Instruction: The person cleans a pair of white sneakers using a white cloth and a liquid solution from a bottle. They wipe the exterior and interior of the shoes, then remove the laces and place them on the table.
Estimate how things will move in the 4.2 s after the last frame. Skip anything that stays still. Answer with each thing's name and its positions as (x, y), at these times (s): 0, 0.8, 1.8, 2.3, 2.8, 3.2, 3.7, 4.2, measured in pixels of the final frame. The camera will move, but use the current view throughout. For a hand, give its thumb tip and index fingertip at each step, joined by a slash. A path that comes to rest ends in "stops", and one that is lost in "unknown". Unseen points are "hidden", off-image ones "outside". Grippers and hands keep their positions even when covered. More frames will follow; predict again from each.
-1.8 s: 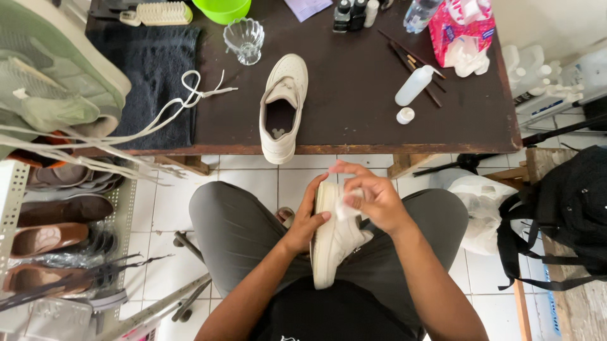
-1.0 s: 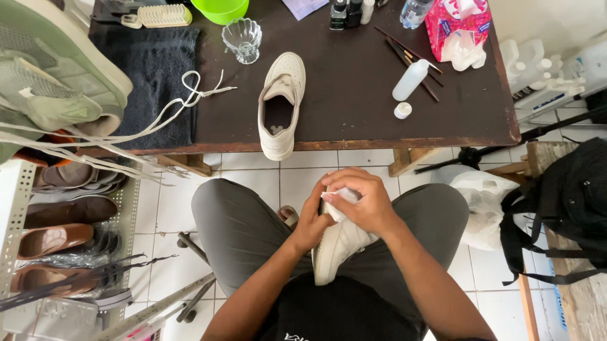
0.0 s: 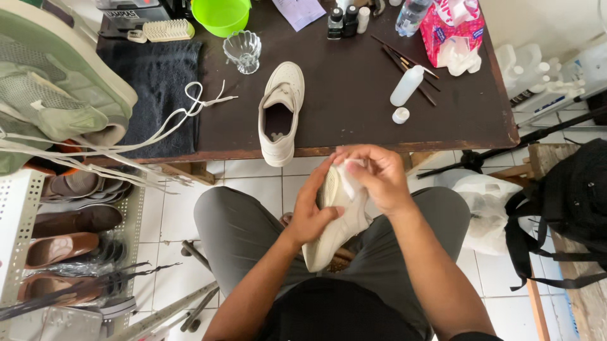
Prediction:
white sneaker: (337, 218) (335, 219) (343, 198) (346, 196) (352, 168) (348, 150) (350, 150) (320, 158)
white cloth: (350, 177) (344, 184) (352, 178) (346, 174) (351, 211) (339, 232) (351, 188) (366, 213)
left hand: (343, 209)/(333, 156) (344, 209)/(336, 156) (336, 161)/(331, 124) (330, 141)/(331, 120) (325, 118)/(329, 104) (303, 115)/(338, 102) (316, 147)/(349, 139) (285, 143)/(336, 145)
right hand: (342, 163)/(345, 165) (328, 172)/(334, 173) (340, 161)/(346, 160) (333, 166)/(340, 167) (337, 196)/(343, 199) (332, 230)/(337, 233) (349, 183)/(349, 185) (358, 198)/(364, 197)

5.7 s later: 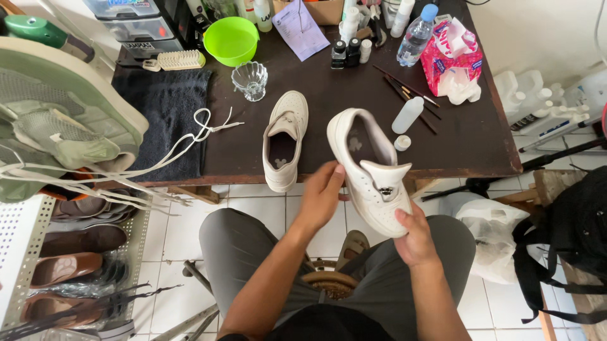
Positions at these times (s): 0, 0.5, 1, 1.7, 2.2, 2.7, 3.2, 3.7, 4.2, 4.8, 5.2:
white sneaker: (370, 173) (374, 136) (342, 128) (319, 134) stops
white sneaker: (285, 140) (289, 134) (258, 139) (278, 180) (277, 202) (293, 233) (338, 243) (338, 258) (342, 245) (335, 242) (331, 240)
white cloth: hidden hidden hidden (324, 162) (318, 227) (339, 213) (375, 202) (366, 197) (339, 211) (365, 209) (349, 207)
left hand: (340, 166)/(347, 162) (285, 145)/(274, 130) (251, 142)/(268, 140) (254, 179)/(281, 175) (263, 197)/(292, 182) (297, 234)/(300, 194) (331, 268)/(319, 219) (327, 237)/(347, 201) (290, 194)/(342, 183) (299, 184)/(342, 171) (341, 208)/(332, 173)
right hand: (395, 207)/(388, 189) (399, 156)/(407, 141) (346, 96)/(348, 97) (327, 168)/(323, 127) (305, 224)/(310, 219) (330, 200)/(328, 163) (359, 198)/(347, 194) (344, 195)/(344, 185) (328, 211)/(332, 214) (347, 205)/(346, 203) (347, 210)/(347, 191)

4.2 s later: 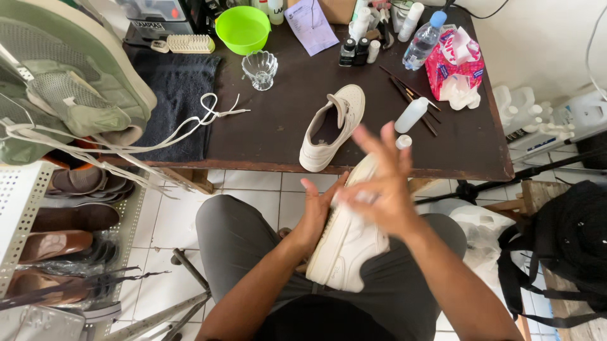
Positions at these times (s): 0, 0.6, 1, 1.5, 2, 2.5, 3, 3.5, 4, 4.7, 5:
white sneaker: (349, 232) (348, 224) (343, 223) (343, 219) (347, 227) (346, 230) (344, 239) (345, 241) (346, 234) (336, 243) (332, 245)
white cloth: (349, 198) (375, 195) (359, 194) (364, 218) (361, 206) (362, 212) (367, 213) (364, 213) (373, 195) (366, 212) (364, 213)
left hand: (299, 181)/(348, 176) (313, 169)/(351, 162) (352, 194)/(341, 164) (330, 168)/(339, 160) (317, 173)/(345, 165) (325, 175)/(349, 166) (327, 180)/(354, 171) (327, 177)/(356, 172) (328, 181)/(350, 175) (330, 176)/(355, 178) (337, 177)/(358, 179)
right hand: (338, 197)/(342, 201) (359, 191)/(357, 190) (357, 196)/(358, 179) (350, 213)/(357, 202) (340, 195)/(344, 198) (343, 201)/(349, 204) (346, 203)/(350, 205) (343, 208)/(348, 210) (358, 183)/(364, 188) (344, 213)/(351, 211) (346, 220)/(347, 211)

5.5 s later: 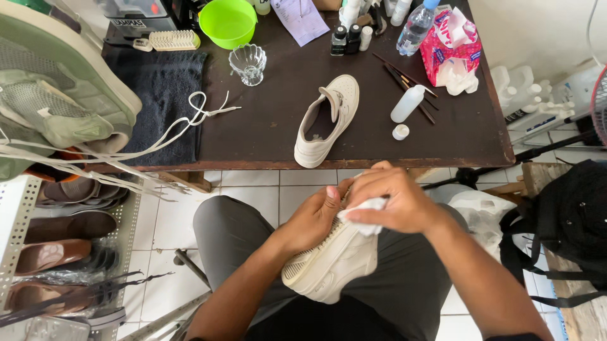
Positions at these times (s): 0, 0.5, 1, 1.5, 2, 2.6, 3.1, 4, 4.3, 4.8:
white sneaker: (334, 248) (333, 250) (328, 254) (330, 239) (331, 240) (328, 238) (328, 228) (337, 233) stops
white cloth: (364, 215) (379, 201) (353, 216) (373, 196) (376, 182) (350, 209) (344, 203) (348, 200) (347, 203) (350, 204)
left hand: (340, 179)/(358, 181) (332, 182)/(353, 183) (324, 176)/(353, 179) (322, 174)/(349, 169) (318, 172)/(353, 173) (315, 172)/(341, 167) (310, 169)/(331, 155) (308, 172)/(336, 168) (311, 167)/(342, 162) (309, 173)/(336, 164)
right hand: (346, 219)/(350, 215) (359, 206)/(363, 204) (334, 220)/(346, 202) (354, 187)/(362, 192) (366, 174)/(364, 178) (327, 209)/(331, 203) (329, 194)/(331, 192) (327, 198)/(337, 202) (326, 199)/(341, 208) (329, 203)/(339, 208)

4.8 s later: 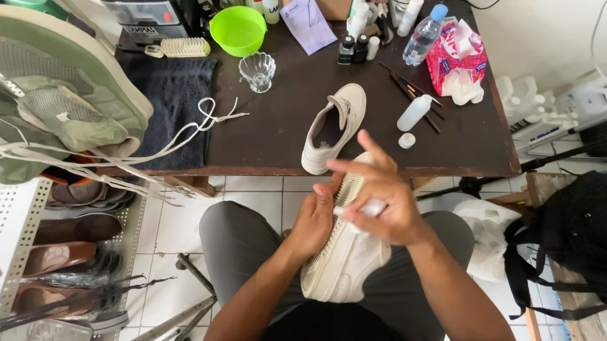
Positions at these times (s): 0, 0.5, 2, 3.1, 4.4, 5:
white sneaker: (345, 242) (352, 239) (336, 257) (316, 181) (311, 166) (313, 177)
white cloth: (362, 212) (375, 205) (409, 216) (381, 250) (389, 194) (361, 206)
left hand: (321, 181)/(346, 172) (320, 182)/(346, 165) (305, 251)/(377, 200) (281, 172)/(302, 143) (258, 178)/(274, 139) (291, 208)/(277, 159)
right hand: (341, 211)/(351, 215) (350, 205)/(356, 206) (427, 218)/(435, 217) (376, 234)/(381, 230) (397, 174)/(398, 177) (361, 189)/(369, 193)

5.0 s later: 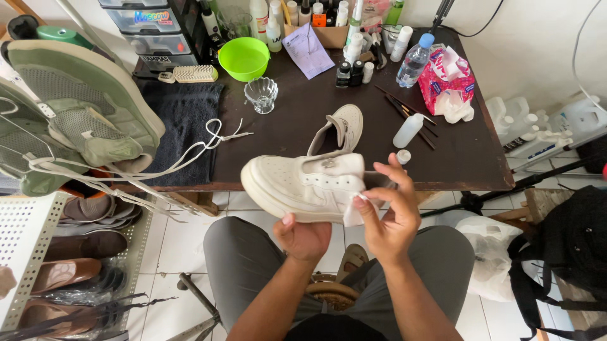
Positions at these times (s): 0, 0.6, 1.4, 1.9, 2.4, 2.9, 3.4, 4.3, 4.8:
white sneaker: (313, 188) (309, 191) (315, 192) (321, 199) (312, 199) (311, 198) (300, 185) (316, 190) (336, 230)
white cloth: (357, 211) (352, 213) (372, 225) (378, 233) (366, 229) (355, 216) (330, 227) (322, 218) (356, 207)
left hand: (292, 216)/(279, 172) (285, 218)/(278, 171) (276, 187)/(298, 166) (274, 173)/(307, 168) (267, 170)/(298, 170) (270, 176)/(302, 163) (249, 174)/(276, 167) (292, 209)/(297, 187) (307, 254)/(323, 187)
right hand: (356, 195)/(364, 199) (351, 201)/(362, 199) (365, 207)/(356, 194) (376, 229)/(367, 218) (363, 222)/(350, 221) (351, 221)/(346, 187) (317, 218)/(331, 168) (309, 216)/(349, 162) (336, 185)/(327, 186)

